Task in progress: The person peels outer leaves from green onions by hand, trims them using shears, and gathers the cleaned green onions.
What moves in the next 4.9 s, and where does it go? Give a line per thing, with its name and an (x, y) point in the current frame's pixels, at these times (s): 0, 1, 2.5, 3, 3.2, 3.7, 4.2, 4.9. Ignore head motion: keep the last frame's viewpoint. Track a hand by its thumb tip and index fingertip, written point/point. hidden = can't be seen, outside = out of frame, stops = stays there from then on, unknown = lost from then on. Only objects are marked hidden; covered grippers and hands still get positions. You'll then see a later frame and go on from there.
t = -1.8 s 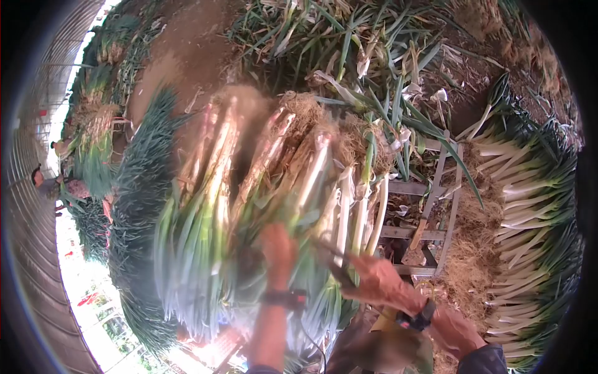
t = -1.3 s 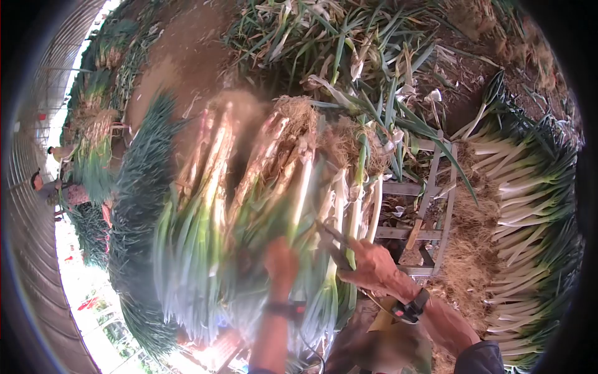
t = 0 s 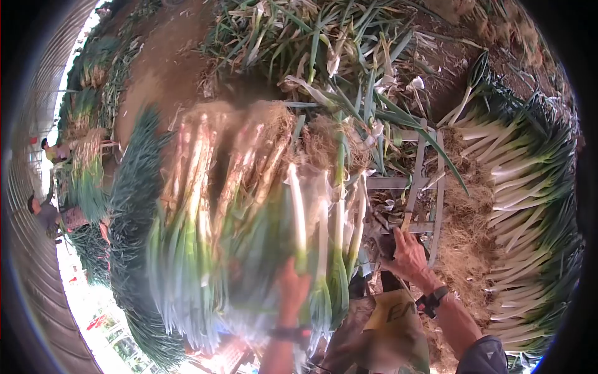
dark metal shears: (384, 236) (396, 222) (400, 230) stops
bunch of white-stalked green onions: (301, 254) (320, 255) (326, 251) (323, 266) (326, 275) (331, 280) (335, 280) (339, 280)
left hand: (306, 274)/(292, 257) (325, 262)/(315, 260) (328, 258)/(321, 254) (325, 278)/(314, 266) (324, 285)/(315, 272) (322, 286)/(308, 268) (322, 276)/(310, 261) (316, 273)/(314, 256)
right hand: (385, 259)/(398, 229) (400, 233)/(411, 210) (344, 235)/(340, 232) (343, 261)/(338, 252) (344, 274)/(334, 260) (346, 281)/(334, 262) (346, 279)/(333, 266) (352, 281)/(339, 259)

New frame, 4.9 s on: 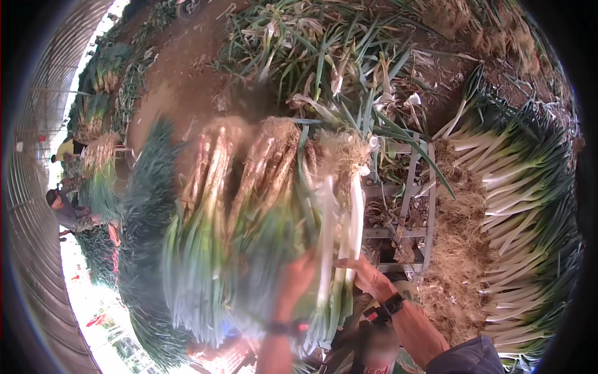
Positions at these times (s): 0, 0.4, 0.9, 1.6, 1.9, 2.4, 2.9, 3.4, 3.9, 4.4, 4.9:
bunch of white-stalked green onions: (335, 267) (337, 269) (341, 264) (329, 255) (309, 279) (280, 315) (302, 347) (310, 358) (304, 361) (317, 358) (284, 362)
handful of loose outer onion leaves and skins: hidden hidden hidden hidden hidden hidden (341, 211) (402, 164) (352, 283) (337, 233) (362, 253)
left hand: (316, 262)/(314, 249) (316, 281)/(317, 270) (349, 278)/(338, 250) (340, 269)/(328, 254) (325, 289)/(303, 257) (298, 331)/(272, 304) outside/(296, 359) outside/(305, 366) outside/(302, 357) (317, 373)/(306, 349) outside/(295, 354)
right hand: (344, 266)/(334, 249) (351, 261)/(339, 254) (343, 260)/(337, 246) (314, 276)/(323, 257) (322, 277)/(340, 236) (316, 226)/(314, 202) (344, 194)/(342, 191) (423, 138)/(416, 130) (360, 249)/(331, 239) (353, 200)/(347, 193) (385, 235)/(376, 230)

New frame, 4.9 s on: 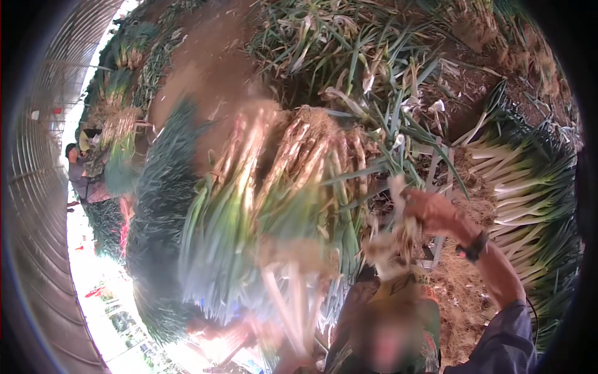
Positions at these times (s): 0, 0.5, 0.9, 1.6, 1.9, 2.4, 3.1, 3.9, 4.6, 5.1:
bunch of white-stalked green onions: (301, 338) (298, 328) (312, 332) (290, 325) (296, 322) (306, 314) (312, 320) (324, 313) (308, 296) (279, 286)
handful of loose outer onion leaves and skins: (394, 229) (355, 275) (367, 219) (377, 256) (305, 56) (303, 30) (303, 30) (303, 30) (303, 30) hidden
left hand: (320, 352)/(312, 331) (315, 348)/(308, 330) (323, 352)/(316, 330) (306, 338)/(301, 326) (309, 339)/(307, 322) (318, 334)/(316, 314) (318, 341)/(321, 322) (326, 336)/(325, 312) (313, 322)/(314, 299) (290, 304)/(288, 268)
right hand: (410, 220)/(404, 214) (357, 279)/(341, 252) (386, 203)/(386, 203) (386, 224)/(386, 220) (382, 172)/(378, 146) (357, 222)/(356, 222) (349, 234)/(342, 222) (351, 219)/(351, 218) (402, 172)/(403, 159) (347, 280)/(340, 258)

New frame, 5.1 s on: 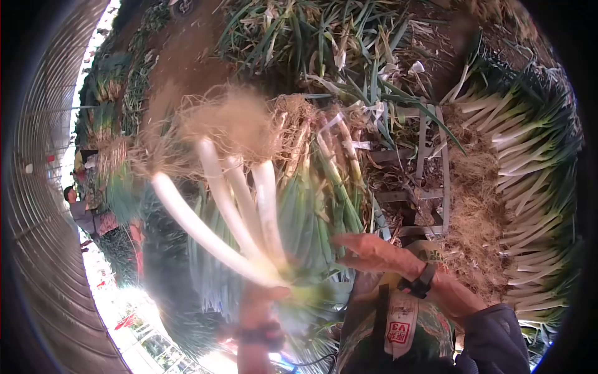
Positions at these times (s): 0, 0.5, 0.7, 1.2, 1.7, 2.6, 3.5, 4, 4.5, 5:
bunch of white-stalked green onions: (273, 276) (237, 298) (218, 300) (165, 284) (194, 273) (231, 256) (283, 224) (290, 222) (187, 202) (345, 167)
left hand: (286, 293)/(281, 257) (258, 324)/(253, 267) (210, 319)/(204, 267) (157, 294)/(152, 262) (198, 282)/(189, 254) (242, 268)/(233, 239) (309, 234)/(295, 215) (306, 227)/(296, 209) (200, 189)/(166, 164) (367, 167)/(370, 139)
right hand: (346, 260)/(335, 237) (339, 285)/(321, 275) (352, 268)/(345, 266) (428, 196)/(427, 197) (379, 185)/(370, 180) (285, 260)/(284, 260) (308, 210)/(286, 185) (357, 204)/(351, 199) (413, 233)/(411, 230) (439, 268)/(453, 222)

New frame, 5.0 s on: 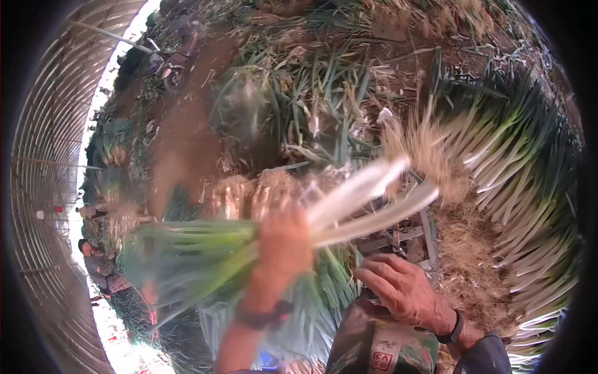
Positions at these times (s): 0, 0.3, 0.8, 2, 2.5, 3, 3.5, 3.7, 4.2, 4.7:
bunch of white-stalked green onions: (285, 238) (342, 279) (353, 298) (368, 291) (365, 287) (364, 287) (364, 289) (364, 289) (359, 287) (397, 268)
left hand: (304, 235)/(300, 216) (353, 281)/(356, 272) (362, 303)/(371, 294) (330, 251)/(331, 250) (347, 274)/(341, 275) (337, 280)/(334, 276) (342, 271)/(341, 271) (340, 264)/(340, 269) (318, 253)/(318, 256) (250, 241)/(253, 240)
right hand: (363, 303)/(362, 267) (378, 300)/(375, 258) (388, 339)/(384, 294) (411, 309)/(399, 293) (406, 304)/(396, 287) (405, 305)/(394, 288) (404, 307)/(393, 289) (403, 307)/(394, 288) (399, 304)/(388, 286) (434, 290)/(428, 269)

